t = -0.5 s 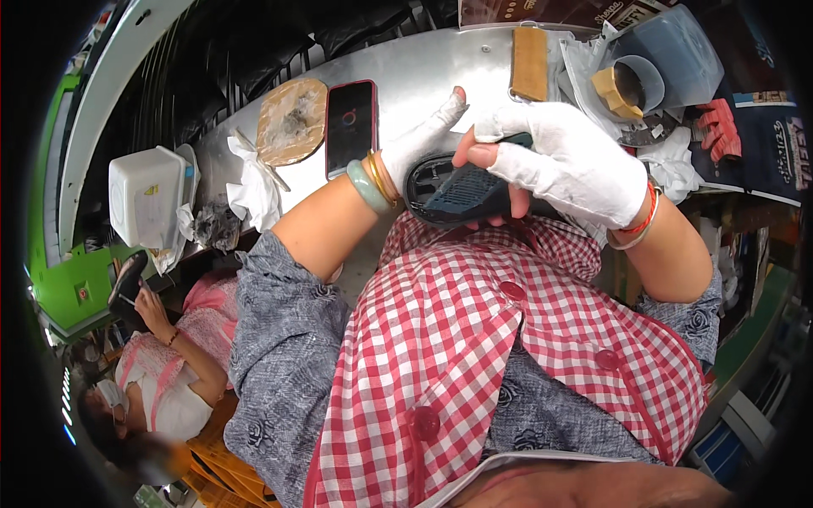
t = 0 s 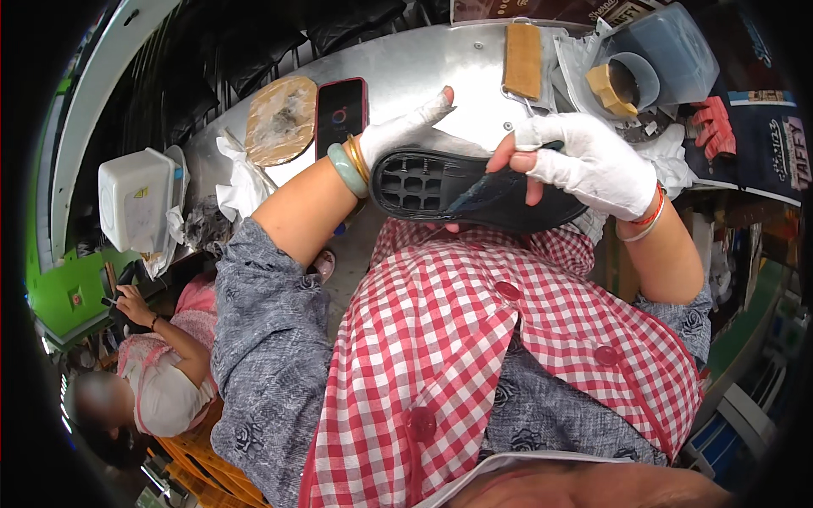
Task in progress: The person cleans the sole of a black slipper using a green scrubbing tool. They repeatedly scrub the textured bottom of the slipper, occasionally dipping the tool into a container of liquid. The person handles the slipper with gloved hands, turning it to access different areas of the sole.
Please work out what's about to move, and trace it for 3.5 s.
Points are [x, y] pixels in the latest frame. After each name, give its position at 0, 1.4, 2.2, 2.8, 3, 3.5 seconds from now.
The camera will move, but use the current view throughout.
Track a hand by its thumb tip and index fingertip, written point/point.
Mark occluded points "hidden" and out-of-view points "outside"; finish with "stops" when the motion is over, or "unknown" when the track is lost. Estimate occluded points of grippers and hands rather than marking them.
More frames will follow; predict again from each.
black slipper sole: [480, 190] [497, 84] [532, 96] [523, 91] [512, 94] [491, 107]
green scrubbing tool: [485, 188] [605, 115] [615, 81] [569, 118] [547, 131] [512, 173]
left hand: [448, 82]/[494, 137] [436, 95]/[500, 108] [482, 142]/[527, 138] [457, 123]/[517, 131] [447, 116]/[506, 123] [398, 108]/[480, 135]
right hand: [516, 160]/[502, 165] [652, 108]/[630, 103] [651, 80]/[627, 68] [604, 103]/[580, 104] [584, 113]/[560, 116] [540, 154]/[524, 155]

